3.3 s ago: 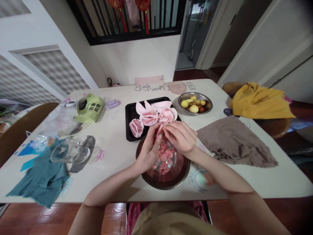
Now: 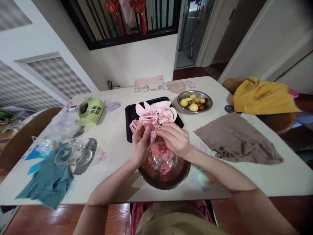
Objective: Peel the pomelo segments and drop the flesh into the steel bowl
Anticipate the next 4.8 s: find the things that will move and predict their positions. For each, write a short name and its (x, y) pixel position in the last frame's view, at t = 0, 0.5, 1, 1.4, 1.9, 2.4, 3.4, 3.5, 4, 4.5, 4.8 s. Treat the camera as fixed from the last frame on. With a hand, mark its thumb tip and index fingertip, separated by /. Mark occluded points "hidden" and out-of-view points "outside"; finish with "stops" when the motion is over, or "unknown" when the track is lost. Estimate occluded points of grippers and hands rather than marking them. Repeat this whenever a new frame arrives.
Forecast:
pink pomelo segment: (150, 131) (142, 126) (151, 133) (152, 135) (155, 136) (157, 137) (158, 134) (158, 134) (161, 132) (159, 133) (153, 137)
left hand: (151, 126)/(150, 131) (143, 120)/(144, 117) (159, 132)/(157, 129) (153, 133)/(156, 130) (154, 134)/(157, 133) (156, 138)/(161, 134) (156, 135)/(160, 128) (155, 136)/(161, 128) (157, 137)/(161, 131) (154, 137)/(159, 137) (152, 148)/(154, 148)
right hand: (160, 134)/(155, 134) (165, 123)/(159, 123) (163, 129)/(157, 125) (159, 136)/(155, 133) (158, 135)/(155, 135) (159, 135)/(156, 134) (164, 132)/(158, 131) (164, 132)/(159, 131) (166, 129)/(164, 130) (167, 127)/(165, 129) (165, 123)/(164, 126)

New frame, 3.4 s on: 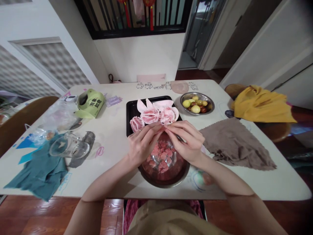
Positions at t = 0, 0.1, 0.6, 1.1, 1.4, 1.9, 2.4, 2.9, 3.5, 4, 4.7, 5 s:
pink pomelo segment: (162, 132) (163, 132) (166, 131) (164, 131) (159, 134) (159, 133) (158, 132) (158, 134) (156, 133) (157, 137) (155, 138) (154, 138)
left hand: (159, 133)/(165, 127) (158, 134)/(166, 126) (160, 135)/(167, 130) (157, 134)/(164, 135) (157, 146)/(160, 146) (160, 136)/(161, 132) (161, 135)/(160, 128) (163, 138)/(158, 133) (162, 134)/(157, 128) (162, 139)/(166, 134) (159, 136)/(158, 139) (164, 139)/(161, 132)
right hand: (169, 131)/(163, 129) (169, 130)/(165, 129) (172, 127)/(170, 128) (172, 126)/(170, 128) (169, 122)/(168, 124) (176, 121)/(174, 122) (171, 127)/(169, 129) (170, 134)/(169, 136) (165, 137)/(165, 138) (170, 133)/(169, 137) (171, 130)/(171, 134) (170, 133)/(169, 133)

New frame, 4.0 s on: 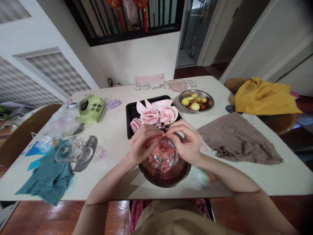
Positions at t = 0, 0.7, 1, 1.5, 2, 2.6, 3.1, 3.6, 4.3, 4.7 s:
pink pomelo segment: (155, 138) (154, 138) (152, 138) (151, 139) (155, 140) (153, 135) (156, 138) (154, 130) (154, 130) (156, 132)
left hand: (160, 139)/(163, 134) (157, 137)/(156, 139) (163, 139)/(158, 132) (161, 137)/(158, 133) (166, 138)/(169, 136) (165, 136)/(164, 123) (160, 141)/(161, 116) (160, 133)/(156, 125) (155, 132)/(157, 127) (153, 132)/(161, 131)
right hand: (168, 132)/(167, 136) (169, 129)/(168, 133) (168, 132)/(166, 133) (167, 133)/(164, 134) (170, 116)/(168, 117) (169, 115)/(165, 114) (155, 141)/(154, 135) (168, 127)/(169, 124) (167, 130)/(163, 130) (165, 131)/(166, 134)

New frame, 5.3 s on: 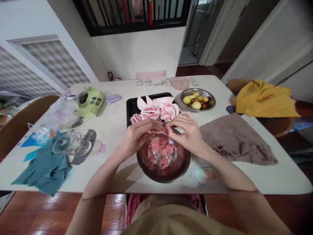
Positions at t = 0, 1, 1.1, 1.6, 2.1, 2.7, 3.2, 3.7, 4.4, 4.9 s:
pink pomelo segment: (157, 129) (154, 123) (153, 124) (157, 129) (158, 129) (155, 129) (157, 133) (158, 137) (153, 123) (153, 126)
left hand: (153, 129)/(165, 131) (160, 125)/(159, 118) (161, 127)/(159, 117) (167, 135)/(163, 126) (166, 132)/(161, 125) (160, 130)/(156, 120) (153, 133)/(163, 126) (159, 135)/(167, 126) (156, 119)/(158, 114) unknown
right hand: (168, 126)/(167, 131) (164, 128)/(159, 125) (165, 128)/(159, 127) (169, 126)/(163, 123) (170, 125)/(165, 121) (166, 130)/(159, 129) (163, 138)/(159, 138) (157, 150)/(154, 148) (173, 110)/(168, 107) (167, 116)/(161, 110)

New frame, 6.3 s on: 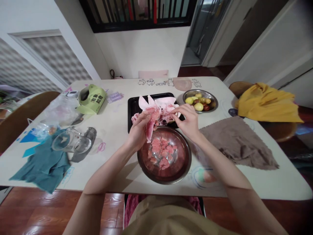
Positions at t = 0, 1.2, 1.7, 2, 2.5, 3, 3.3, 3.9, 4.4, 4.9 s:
pink pomelo segment: (152, 122) (155, 119) (159, 110) (161, 104) (163, 109) (161, 103) (162, 101) (163, 105) (161, 105) (160, 107)
left hand: (152, 116)/(154, 113) (160, 123)/(162, 116) (160, 112)/(163, 107) (162, 104)/(163, 99) (165, 108)/(167, 104) (161, 105)/(165, 102) (164, 106)/(168, 94) (166, 107)/(167, 102) (164, 105)/(163, 99) (168, 108)/(165, 105)
right hand: (172, 114)/(170, 115) (167, 122)/(163, 122) (165, 117)/(164, 117) (166, 109)/(165, 109) (168, 109)/(167, 112) (168, 109)/(165, 106) (170, 109)/(165, 108) (172, 104)/(171, 104) (167, 106)/(167, 106) (169, 106)/(167, 106)

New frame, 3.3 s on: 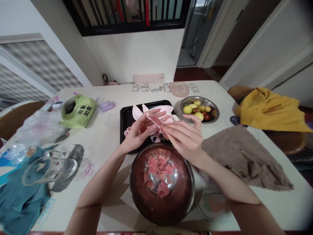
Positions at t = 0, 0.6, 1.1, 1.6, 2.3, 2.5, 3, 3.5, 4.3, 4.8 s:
pink pomelo segment: (156, 121) (157, 123) (155, 122) (154, 124) (152, 122) (152, 124) (148, 124) (150, 124) (158, 128) (157, 127)
left hand: (158, 128)/(162, 111) (161, 127)/(162, 119) (159, 124)/(158, 115) (164, 126)/(160, 121) (158, 121)/(154, 117) (153, 119)/(151, 115) (151, 121)/(150, 115) (150, 121)/(149, 109) (157, 128)/(163, 123) (154, 126)/(159, 122)
right hand: (166, 130)/(159, 130) (168, 121)/(167, 122) (163, 123)/(162, 123) (165, 123)/(163, 123) (168, 119)/(163, 120) (167, 121)/(163, 124) (158, 130)/(156, 125) (167, 123)/(163, 123) (167, 126)/(165, 127) (167, 127)/(163, 126)

